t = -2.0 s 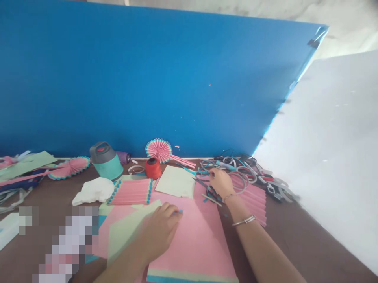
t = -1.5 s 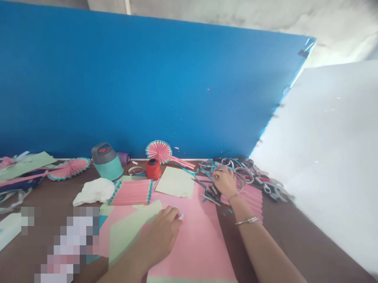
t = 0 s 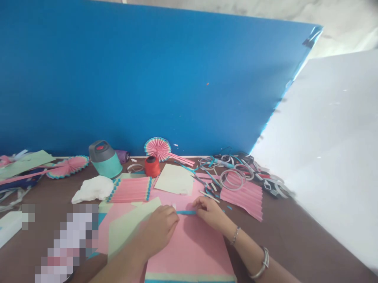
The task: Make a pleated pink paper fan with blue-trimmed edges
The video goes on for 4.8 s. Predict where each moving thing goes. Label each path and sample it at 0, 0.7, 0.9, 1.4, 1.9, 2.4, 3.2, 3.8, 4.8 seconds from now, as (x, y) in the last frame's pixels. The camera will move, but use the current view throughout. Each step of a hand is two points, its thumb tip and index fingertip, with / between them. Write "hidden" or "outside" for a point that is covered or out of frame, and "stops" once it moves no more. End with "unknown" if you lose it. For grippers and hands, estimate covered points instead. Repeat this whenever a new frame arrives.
left hand: (174, 220)/(178, 227) (176, 220)/(184, 215) (176, 220)/(183, 217) (173, 224)/(180, 219) (173, 225)/(181, 217) (173, 225)/(180, 217) (172, 225)/(180, 217) (169, 227)/(178, 220) (188, 242)/(195, 238)
right hand: (201, 213)/(193, 209) (201, 214)/(193, 210) (201, 214)/(193, 210) (203, 212)/(197, 211) (206, 213)/(200, 211) (206, 214)/(200, 211) (205, 213)/(200, 209) (207, 212)/(212, 211) (213, 184)/(210, 189)

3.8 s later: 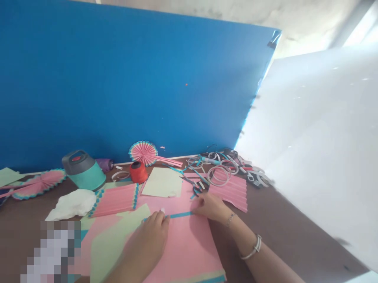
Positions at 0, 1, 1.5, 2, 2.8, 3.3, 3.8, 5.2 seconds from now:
long blue paper strip: (176, 171) (176, 171) (176, 171) (172, 167) (162, 211) (165, 209) (167, 206) (184, 194)
left hand: (159, 233)/(168, 223) (178, 245)/(185, 239) (179, 240)/(181, 239) (180, 237)/(178, 237) (155, 206)/(160, 209) (162, 209)/(163, 216) (160, 206)/(161, 216) (146, 198)/(152, 194)
right hand: (196, 211)/(201, 209) (201, 182)/(198, 187) (187, 170)/(182, 169) (180, 169)/(178, 171) (179, 199)/(178, 206) (180, 201)/(178, 209) (182, 201)/(180, 207) (189, 193)/(186, 195)

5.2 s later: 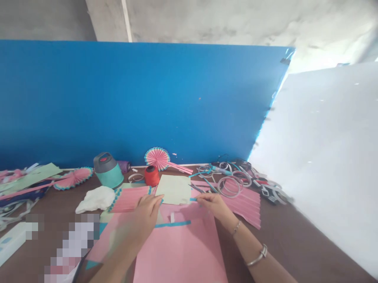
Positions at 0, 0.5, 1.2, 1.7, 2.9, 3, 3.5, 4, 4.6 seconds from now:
pink paper sheet with blue trim: (179, 253) (179, 253) (181, 257) (181, 258) (180, 257) (181, 255) (176, 249) (176, 248) (174, 245)
long blue paper strip: (194, 200) (196, 216) (194, 222) (197, 221) (198, 221) (199, 219) (191, 209) (188, 209) (185, 207)
blue paper strip offcut: (161, 201) (160, 209) (159, 221) stops
left hand: (158, 201)/(163, 198) (167, 215)/(177, 206) (184, 244)/(194, 236) (184, 242)/(195, 235) (183, 246)/(194, 238) (181, 241)/(192, 235) (181, 214)/(184, 219) (181, 213)/(182, 221) (178, 211)/(181, 215)
right hand: (198, 200)/(195, 203) (202, 216)/(199, 216) (203, 219)/(200, 224) (204, 219)/(199, 222) (206, 219)/(205, 221) (206, 216)/(204, 218) (198, 206)/(192, 204) (192, 205)/(195, 212) (201, 196)/(199, 201)

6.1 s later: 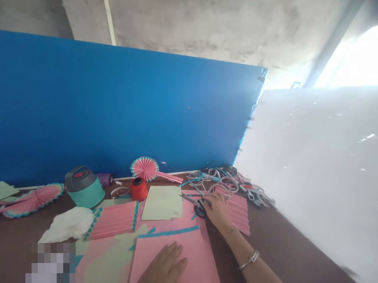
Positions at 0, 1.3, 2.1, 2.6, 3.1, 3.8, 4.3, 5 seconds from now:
pink paper sheet with blue trim: (171, 259) (175, 269) stops
black-handled scissors: (197, 205) (196, 205) (197, 205) (197, 198) (196, 198) (194, 198) (199, 201) (199, 205)
pale green paper strip: hidden hidden hidden hidden (120, 230) (129, 218) (172, 216) (176, 213)
left hand: outside/(187, 261) (144, 224)/(147, 206) (114, 239)/(125, 221) (128, 237)/(128, 233) (123, 231)/(122, 229) (119, 230)/(118, 234) (149, 224)/(150, 225) (156, 211)/(154, 223)
right hand: (207, 201)/(202, 201) (203, 210)/(198, 205) (204, 209)/(200, 202) (202, 203)/(198, 195) (202, 202)/(196, 195) (198, 203)/(195, 193) (195, 206)/(194, 202) (191, 209)/(195, 202)

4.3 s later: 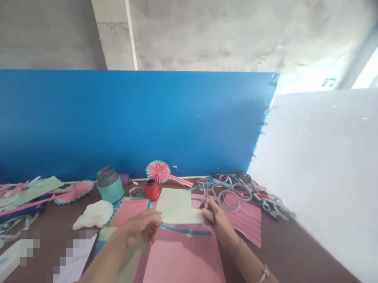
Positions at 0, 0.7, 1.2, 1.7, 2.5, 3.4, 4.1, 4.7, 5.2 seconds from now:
black-handled scissors: (207, 204) (207, 208) (203, 213) (212, 188) (185, 228) stops
pale green paper strip: (181, 216) (185, 214) (188, 214) (183, 204) (168, 201) (171, 206) stops
left hand: (160, 220)/(161, 221) (166, 210)/(165, 221) (182, 220)/(184, 200) (178, 207)/(176, 209) (167, 202)/(168, 206) (169, 203)/(169, 207) stops
right hand: (202, 209)/(203, 205) (199, 212)/(204, 206) (199, 219)/(197, 208) (202, 193)/(204, 187) (179, 238)/(181, 237) stops

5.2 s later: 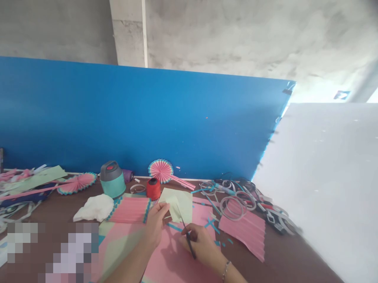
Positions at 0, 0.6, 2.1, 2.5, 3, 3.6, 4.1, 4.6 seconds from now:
pale green paper strip: (173, 208) (173, 207) (171, 208) (173, 209) (176, 213) (176, 214) stops
left hand: (171, 204)/(172, 209) (171, 204)/(170, 209) (170, 204)/(169, 200) (173, 206)/(171, 200) (176, 208)/(175, 202) (177, 209)/(174, 202) (177, 210)/(175, 202) (172, 205)/(172, 204)

